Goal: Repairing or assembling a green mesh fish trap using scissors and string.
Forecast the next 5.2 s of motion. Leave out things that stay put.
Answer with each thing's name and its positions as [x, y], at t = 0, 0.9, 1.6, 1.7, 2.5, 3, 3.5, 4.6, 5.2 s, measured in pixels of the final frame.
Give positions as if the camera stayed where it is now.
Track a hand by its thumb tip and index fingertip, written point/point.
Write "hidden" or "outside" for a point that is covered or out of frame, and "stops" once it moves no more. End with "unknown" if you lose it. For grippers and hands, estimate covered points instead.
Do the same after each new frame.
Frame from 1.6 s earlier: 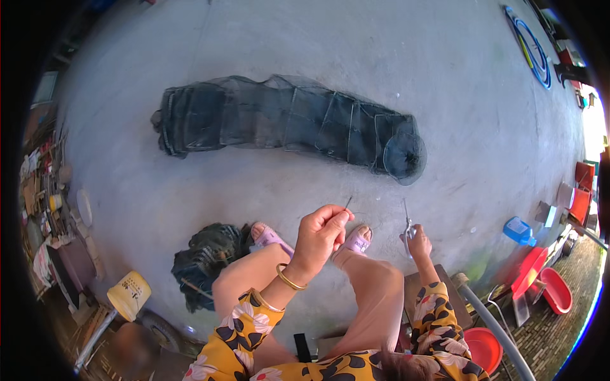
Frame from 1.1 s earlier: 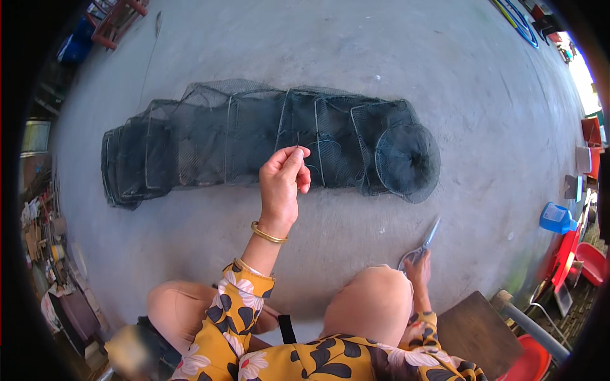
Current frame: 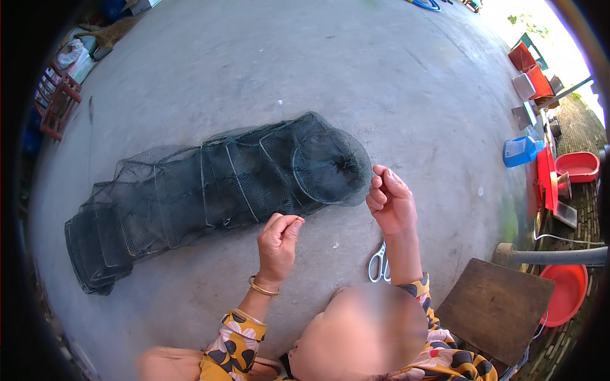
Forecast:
metal needle: [299, 219] [276, 189] [298, 196] [301, 199] [307, 201] [308, 201] [314, 204] [258, 192] [299, 211]
thin green string: [334, 202] [319, 259] [314, 218] [313, 212] [308, 249] [305, 258] [310, 236] hidden [304, 215]
left hand: [298, 220]/[299, 222] [278, 196]/[287, 195] [296, 201]/[302, 199] [296, 202]/[304, 200] [303, 203]/[313, 202] [305, 206]/[313, 203] [311, 210]/[314, 205] [253, 197]/[258, 196] [297, 213]/[295, 210]
right hand: [389, 170]/[378, 167] [335, 242]/[325, 259] [355, 212]/[337, 225] [330, 212]/[319, 226] [324, 199]/[321, 211] [325, 199]/[321, 210] [331, 200]/[323, 210] [473, 216]/[470, 213] [311, 215]/[302, 205]

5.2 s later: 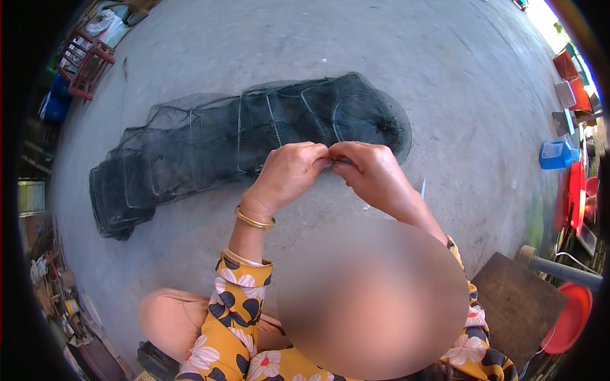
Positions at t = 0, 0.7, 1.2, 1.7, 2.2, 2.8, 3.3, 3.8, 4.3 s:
metal needle: [330, 157] [380, 130] [411, 98] hidden hidden hidden hidden hidden hidden
thin green string: [334, 162] [367, 165] [361, 160] hidden hidden [316, 189] [338, 196] [327, 205] [335, 219]
left hand: [327, 160]/[325, 157] [357, 163]/[366, 165] [333, 171]/[338, 181] [284, 76]/[286, 85] [270, 171]/[271, 174] [311, 183]/[309, 182] [323, 174]/[322, 178] [321, 170]/[321, 173] [345, 196]/[348, 204]
right hand: [342, 161]/[334, 150] [379, 132]/[370, 134] [403, 113]/[391, 109] [535, 112]/[526, 97] [445, 286]/[442, 283] [321, 194]/[316, 187] [357, 212]/[352, 216] [338, 227]/[331, 231] [333, 223]/[324, 227]

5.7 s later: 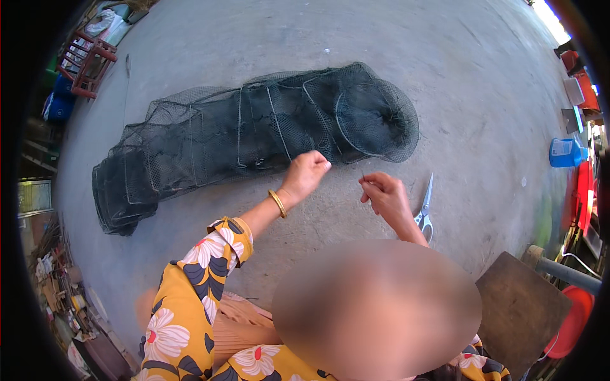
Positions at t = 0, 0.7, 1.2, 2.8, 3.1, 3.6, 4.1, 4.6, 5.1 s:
thin green string: [345, 173] [329, 164] [325, 162] [323, 160] [325, 156] [328, 146] [319, 155] [330, 148] [323, 147]
left hand: [329, 161]/[324, 166] [321, 152]/[313, 139] [318, 151]/[310, 139] [316, 147]/[311, 146] [319, 150]/[314, 149] [323, 151]/[320, 149] [314, 149]/[310, 149] [315, 141]/[316, 148] [311, 147]/[316, 146]
right hand: [365, 185]/[361, 183] [345, 164]/[341, 161] [336, 158]/[334, 157] [330, 165]/[328, 163] [329, 160]/[330, 154] [340, 132]/[340, 136] [505, 243]/[502, 240] [471, 249]/[475, 248] [337, 142]/[334, 136]

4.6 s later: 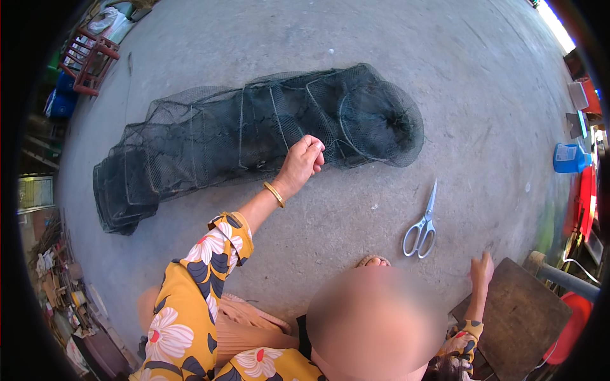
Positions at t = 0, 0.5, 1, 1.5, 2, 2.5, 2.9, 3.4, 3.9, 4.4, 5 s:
thin green string: [324, 152] [317, 151] [326, 174] [319, 172] [327, 178] [326, 170] [318, 164] [303, 152] [311, 153] [313, 156] [315, 161]
left hand: [309, 145]/[310, 152] [305, 151]/[310, 150] [327, 186]/[324, 184] [312, 168]/[313, 166] [321, 163]/[321, 164] [320, 162]/[320, 166] [315, 162]/[314, 165] [298, 154]/[297, 151] [304, 157]/[306, 153] [307, 157]/[308, 154] [312, 158]/[313, 159]
right hand: [465, 250]/[470, 249] [331, 146]/[328, 140] [329, 166]/[327, 170] [326, 174]/[325, 177] [330, 186]/[334, 188] [335, 168]/[330, 171] [324, 162]/[326, 161] [305, 151]/[306, 153] [309, 158]/[313, 163] [314, 158]/[317, 162] [319, 161]/[320, 162]

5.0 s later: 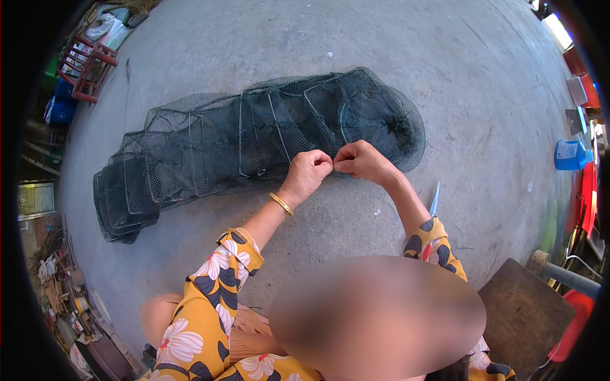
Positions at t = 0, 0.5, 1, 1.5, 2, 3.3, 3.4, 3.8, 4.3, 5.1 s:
metal needle: [469, 251] [469, 251] [469, 251] [469, 251] [469, 251] [469, 251] [466, 250] [457, 248] [478, 236] [329, 190]
thin green string: [334, 166] [340, 169] [339, 171] [342, 189] [340, 191] [330, 180] [328, 182] [334, 181] [347, 205] [321, 196]
left hand: [330, 162]/[331, 164] [337, 166]/[339, 167] [337, 172]/[341, 171] [339, 172]/[339, 179] [338, 201]/[344, 205] [325, 179]/[331, 182] [323, 180]/[328, 184] [327, 180]/[332, 183] [340, 208]/[331, 208] [320, 165]/[318, 161]
right hand: [337, 166]/[338, 167] [346, 172]/[345, 166] [346, 170]/[346, 169] [345, 203]/[346, 201] [345, 184]/[342, 189] [431, 231]/[429, 228] [458, 241]/[455, 241] [460, 243]/[459, 251] [471, 241]/[470, 241] [331, 196]/[329, 193]

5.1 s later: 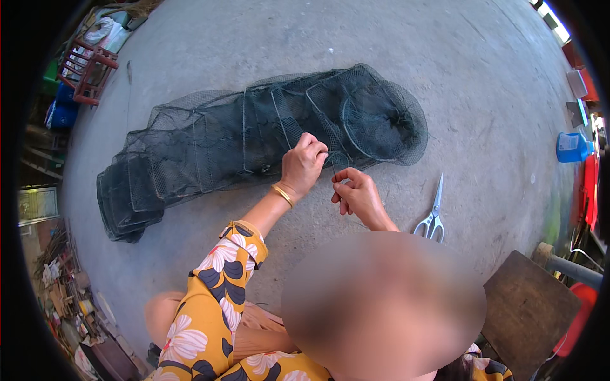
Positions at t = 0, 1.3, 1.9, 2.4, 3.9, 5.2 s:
thin green string: [327, 186] [333, 179] [344, 133] [388, 127] [520, 273] [354, 169]
right hand: [337, 185]/[334, 183] [337, 167]/[342, 166] [387, 92]/[380, 98] [460, 102]/[452, 91] [566, 260]/[563, 257] [366, 168]/[360, 177]

